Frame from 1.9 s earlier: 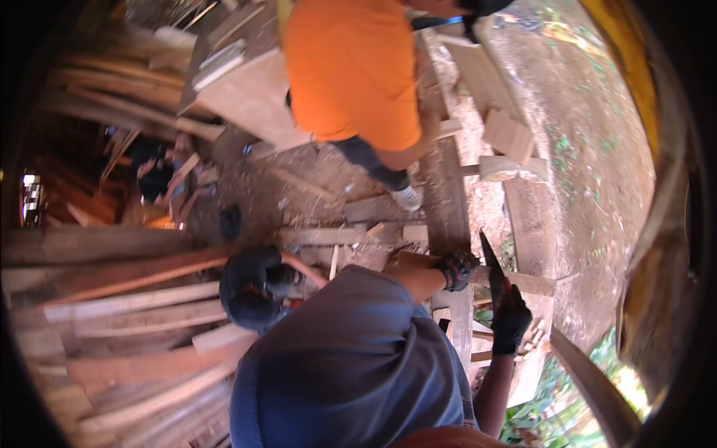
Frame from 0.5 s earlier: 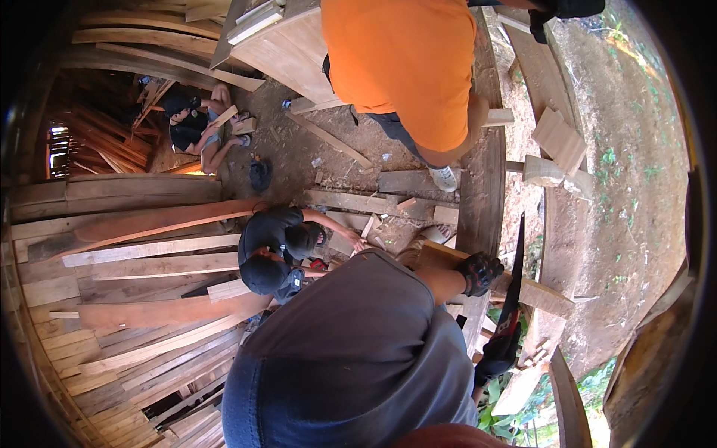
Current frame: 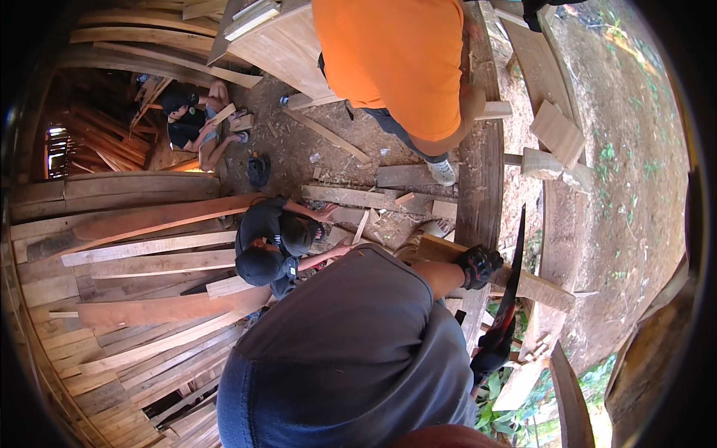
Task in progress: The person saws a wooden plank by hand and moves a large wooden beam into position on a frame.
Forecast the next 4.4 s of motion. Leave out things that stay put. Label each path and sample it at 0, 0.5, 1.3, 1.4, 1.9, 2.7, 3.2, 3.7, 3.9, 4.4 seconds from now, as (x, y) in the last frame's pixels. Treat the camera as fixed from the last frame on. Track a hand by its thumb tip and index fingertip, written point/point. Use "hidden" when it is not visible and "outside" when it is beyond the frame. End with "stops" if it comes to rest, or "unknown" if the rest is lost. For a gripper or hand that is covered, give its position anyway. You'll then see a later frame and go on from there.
hand saw with red handle: (510, 291) (520, 266) (510, 286) (511, 288) (523, 287) (525, 264) (520, 254) (516, 271) stops
right hand: (502, 329)/(512, 319) (522, 288)/(526, 280) (495, 335)/(495, 328) (499, 336)/(503, 329) (522, 323)/(528, 317) (524, 289)/(526, 282) (520, 279)/(523, 274) (505, 315)/(515, 304) (515, 295)/(512, 287) (497, 311)/(510, 297)

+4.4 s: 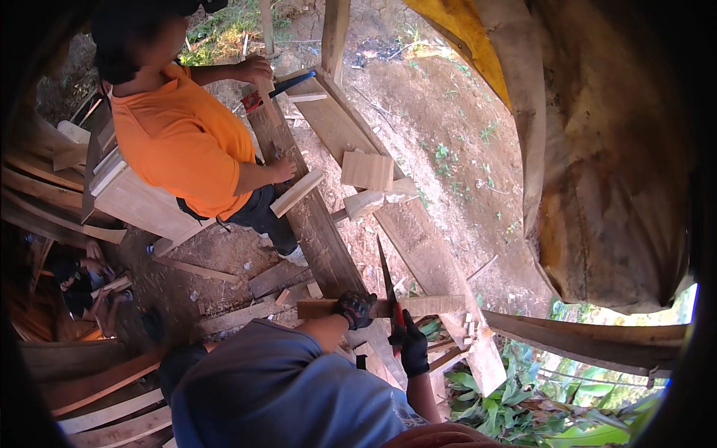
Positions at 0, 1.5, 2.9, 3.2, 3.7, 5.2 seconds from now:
hand saw with red handle: (390, 290) (395, 291) (400, 311) (407, 319) (405, 313) (383, 282)
right hand: (398, 330)/(403, 314) (400, 317)/(411, 309) (406, 347)/(419, 334) (415, 351)/(426, 338) (414, 334)/(419, 322) (391, 278)/(394, 280)

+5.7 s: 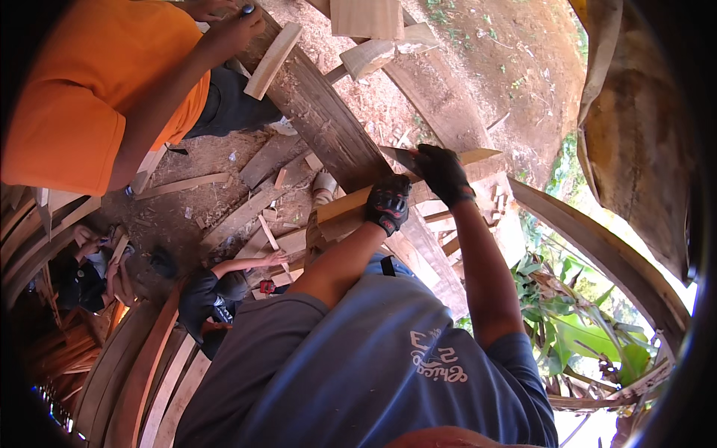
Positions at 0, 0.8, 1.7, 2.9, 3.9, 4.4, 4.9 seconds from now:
hand saw with red handle: (409, 159) (465, 245) (464, 236) (409, 152) (431, 183) (443, 201) (439, 195)
thick light wooden plank: (412, 188) (412, 171) (399, 167) stops
left hand: (405, 200)/(404, 187) (400, 192)/(390, 163) (389, 182)/(370, 149) (373, 157)/(363, 161) (371, 151)/(361, 156) stops
right hand: (419, 160)/(421, 153) (475, 290)/(484, 274) (470, 276)/(478, 255) (418, 179)/(419, 157) (389, 136)/(392, 136) (465, 255)/(469, 232) (454, 236)/(456, 213)

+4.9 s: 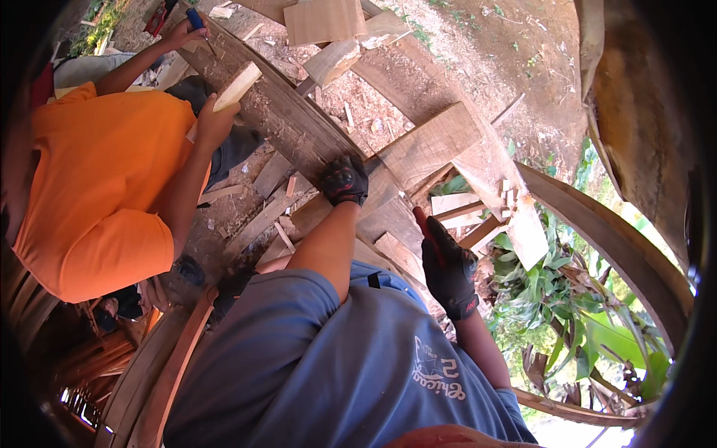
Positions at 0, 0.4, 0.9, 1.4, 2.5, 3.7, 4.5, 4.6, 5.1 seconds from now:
hand saw with red handle: (410, 202) (417, 196) (418, 197) (413, 198) (387, 173) (380, 157) (374, 150) stops
right hand: (431, 246)/(432, 221) (441, 232)/(442, 213) (437, 239)/(441, 216) (425, 237)/(430, 215) (415, 219)/(412, 191) (392, 183)/(394, 157) (386, 175)/(385, 152) (387, 180)/(389, 159) (398, 193)/(402, 175)

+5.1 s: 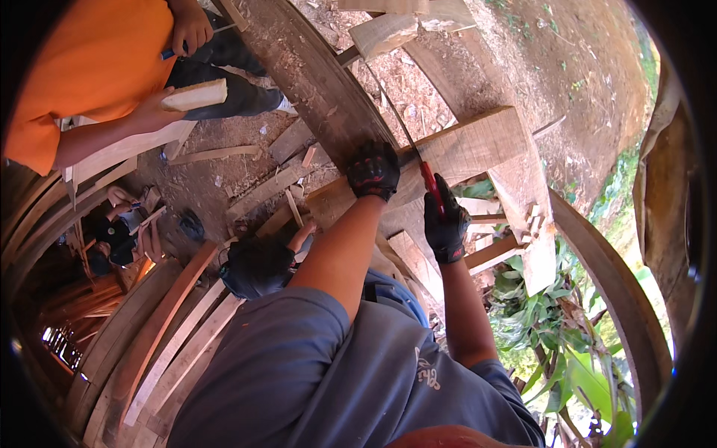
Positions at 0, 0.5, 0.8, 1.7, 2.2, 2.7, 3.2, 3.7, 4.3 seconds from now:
hand saw with red handle: (411, 143) (389, 135) (395, 167) (475, 317) (480, 320) (468, 316) (479, 347) (481, 347) (479, 325)
thick light wooden plank: (416, 164) (413, 164) (416, 165) (410, 153) (422, 172) (417, 164) (421, 165) (417, 163) (413, 179)
left hand: (387, 148)/(380, 152) (382, 146)/(376, 149) (384, 144)/(376, 145) (355, 201)/(333, 170) (339, 201)/(328, 181) (332, 187)/(334, 160) (332, 189)/(337, 155) (334, 181)/(335, 148) (341, 204)/(336, 164)
right hand: (429, 195)/(437, 176) (395, 181)/(407, 150) (404, 228)/(417, 188) (467, 347)/(481, 333) (467, 338)/(482, 321) (461, 344)/(474, 329) (465, 381)/(482, 364) (458, 385)/(483, 369) (461, 368)/(480, 350)

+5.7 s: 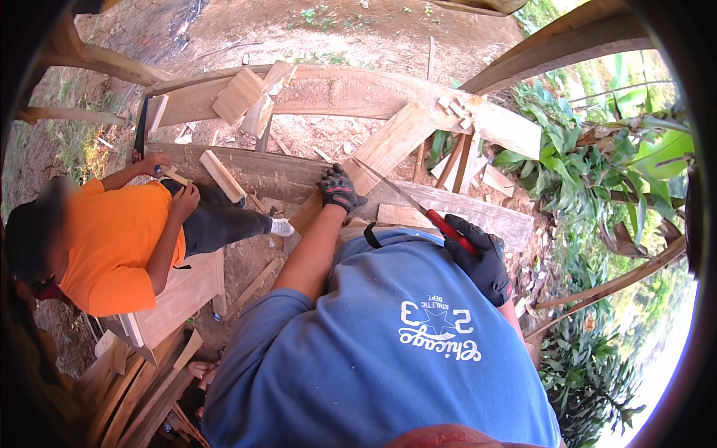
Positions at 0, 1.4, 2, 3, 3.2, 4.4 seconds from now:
hand saw with red handle: (420, 207) (378, 183) (358, 153) (337, 139) (335, 137) (305, 129)
thick light wooden plank: (361, 174) (358, 165) (353, 158) (350, 155) (351, 154) (341, 154)
left hand: (364, 202)/(333, 164) (355, 184)/(332, 161) (352, 182)/(332, 162) (353, 187)/(332, 165) (351, 190)/(334, 163) (345, 177)/(326, 163)
right hand: (449, 246)/(450, 220) (413, 217)/(409, 189) (390, 174)/(391, 155) (358, 159)/(352, 143) (354, 157)/(348, 141) (311, 129)/(317, 126)

